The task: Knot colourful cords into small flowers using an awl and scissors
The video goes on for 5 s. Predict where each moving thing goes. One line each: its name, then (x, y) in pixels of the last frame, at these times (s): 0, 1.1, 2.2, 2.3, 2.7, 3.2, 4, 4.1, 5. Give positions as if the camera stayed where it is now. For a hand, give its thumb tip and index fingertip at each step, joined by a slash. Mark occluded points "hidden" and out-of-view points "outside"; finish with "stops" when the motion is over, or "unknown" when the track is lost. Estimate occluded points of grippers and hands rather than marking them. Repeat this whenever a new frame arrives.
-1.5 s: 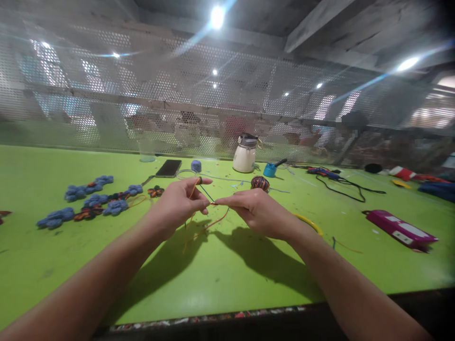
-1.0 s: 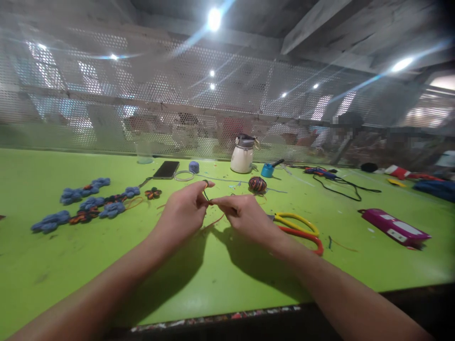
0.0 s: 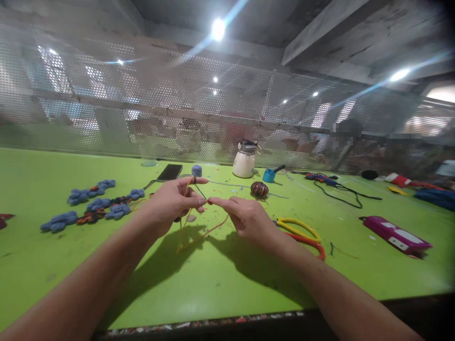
dark-handled awl (hook tool): (213, 202) (225, 199) (224, 212) (226, 214) (228, 221) (231, 211) (236, 199) stops
orange and dark multicoloured cord: (209, 201) (217, 195) (213, 203) (212, 203) (213, 204) (220, 197) (213, 193) stops
left hand: (211, 199)/(208, 182) (213, 207)/(205, 201) (218, 207)/(214, 186) (218, 207)/(212, 181) (215, 209)/(218, 179) (224, 201)/(210, 173) (217, 198)/(208, 170) stops
right hand: (230, 212)/(209, 200) (225, 201)/(217, 188) (222, 211)/(210, 201) (221, 211)/(210, 200) (217, 211)/(211, 207) (225, 201)/(219, 193) (230, 201)/(223, 200) stops

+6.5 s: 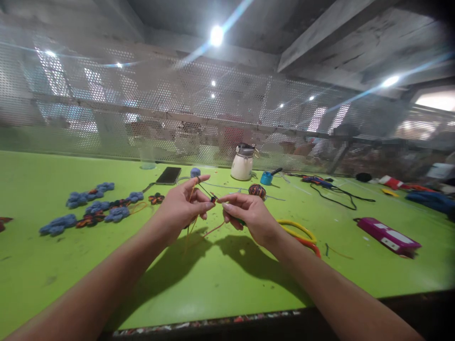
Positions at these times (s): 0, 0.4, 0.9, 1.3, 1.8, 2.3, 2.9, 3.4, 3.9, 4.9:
dark-handled awl (hook tool): (226, 208) (224, 211) (226, 201) (222, 202) (217, 211) (221, 212) (220, 204) (218, 204) (220, 203) (220, 211)
orange and dark multicoloured cord: (213, 199) (217, 205) (217, 198) (214, 202) (212, 211) (213, 210) (214, 203) (210, 202) (212, 202) (213, 207)
left hand: (219, 206)/(209, 177) (212, 211)/(223, 186) (217, 203)/(212, 186) (212, 207)/(213, 192) (212, 211)/(216, 199) (209, 212)/(211, 220) (214, 206)/(215, 189) (206, 203)/(205, 195) (210, 209)/(206, 198) (209, 218)/(215, 208)
right hand: (223, 206)/(216, 201) (220, 209)/(212, 198) (224, 203)/(217, 194) (225, 207)/(213, 201) (232, 216)/(214, 212) (222, 217)/(211, 214) (221, 209)/(212, 202) (223, 212)/(209, 202) (222, 208)/(212, 198) (220, 212)/(211, 203)

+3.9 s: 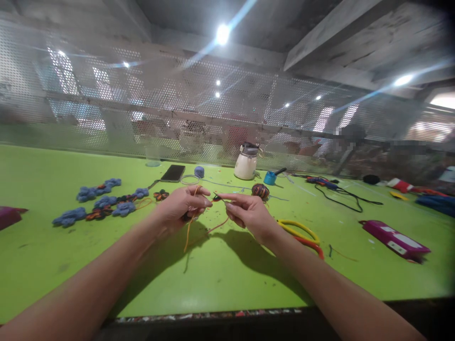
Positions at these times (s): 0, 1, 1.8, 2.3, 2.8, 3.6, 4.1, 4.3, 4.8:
dark-handled awl (hook tool): (224, 201) (224, 208) (224, 211) (221, 212) (229, 222) (235, 199) (235, 199) (234, 200) (231, 208)
orange and dark multicoloured cord: (216, 199) (217, 204) (216, 206) (214, 208) (215, 207) (215, 195) (214, 194) (213, 195) (215, 198)
left hand: (214, 206)/(210, 196) (213, 215)/(218, 205) (212, 211)/(217, 196) (217, 214)/(217, 197) (217, 210)/(222, 190) (222, 200)/(215, 178) (218, 197)/(213, 178) (216, 197)/(213, 180) (219, 203)/(217, 188)
right hand: (225, 206)/(216, 195) (223, 209)/(214, 200) (222, 211)/(214, 203) (221, 214)/(211, 207) (218, 213)/(214, 207) (229, 202)/(222, 196) (232, 202)/(225, 199) (231, 203)/(225, 200) (225, 204)/(218, 198)

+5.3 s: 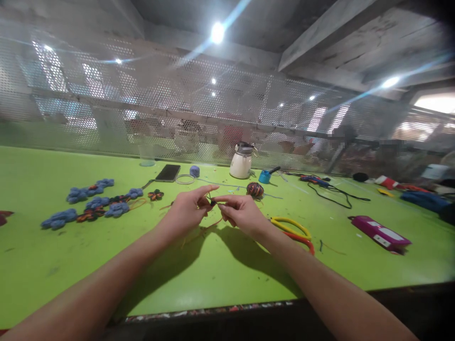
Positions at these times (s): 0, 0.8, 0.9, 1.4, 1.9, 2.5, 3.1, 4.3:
left hand: (211, 207)/(218, 188) (211, 202)/(211, 191) (210, 202)/(212, 191) (207, 210)/(215, 197) (207, 213)/(217, 198) (211, 212)/(217, 199) (208, 208)/(218, 195) (204, 196)/(209, 182)
right hand: (219, 207)/(211, 201) (220, 203)/(213, 193) (221, 203)/(212, 195) (229, 211)/(212, 207) (229, 214)/(210, 209) (229, 216)/(209, 210) (223, 209)/(212, 206) (223, 207)/(208, 196)

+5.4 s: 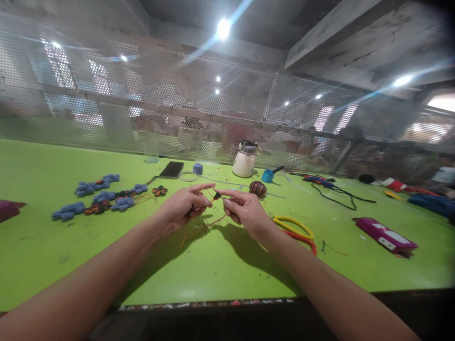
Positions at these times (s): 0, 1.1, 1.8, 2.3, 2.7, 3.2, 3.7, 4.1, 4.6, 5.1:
dark-handled awl (hook tool): (223, 199) (221, 208) (228, 214) (226, 214) (227, 209) (224, 199) (223, 199) (226, 195) (244, 182) (243, 177)
orange and dark multicoloured cord: (216, 196) (216, 203) (215, 202) (216, 202) (217, 199) (217, 197) (217, 198) (220, 194) (237, 179) (234, 173)
left hand: (212, 206)/(215, 185) (218, 207)/(219, 194) (217, 208)/(216, 185) (217, 204)/(216, 180) (220, 203)/(211, 182) (218, 201)/(206, 175) (222, 202)/(205, 175) (219, 196)/(208, 173) (192, 191)/(194, 182) (240, 217)/(243, 187)
right hand: (222, 201)/(215, 191) (219, 207)/(210, 202) (220, 207)/(212, 199) (217, 204)/(216, 203) (221, 201)/(214, 188) (225, 203)/(213, 192) (223, 202)/(212, 190) (225, 198)/(216, 188) (242, 185)/(237, 173) (240, 175)/(233, 164)

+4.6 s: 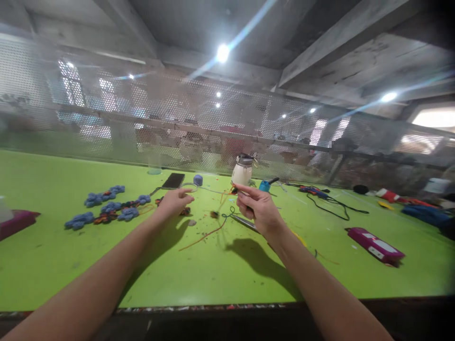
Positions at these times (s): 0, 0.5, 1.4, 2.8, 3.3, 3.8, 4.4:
dark-handled awl (hook tool): (240, 194) (239, 189) (288, 184) (269, 195) (266, 198) (262, 200) (257, 201)
orange and dark multicoloured cord: (233, 191) (231, 186) (281, 175) (269, 190) (266, 195) (259, 196) (255, 197)
left hand: (193, 202)/(195, 193) (236, 225)/(239, 198) (180, 208)/(181, 218) (99, 162)/(103, 171) (127, 161)/(120, 191) (147, 185)/(136, 209) (170, 178)/(160, 203)
right hand: (238, 196)/(233, 186) (236, 188)/(230, 178) (285, 172)/(285, 166) (267, 193)/(264, 186) (263, 195)/(258, 188) (259, 198)/(253, 191) (255, 200)/(249, 193)

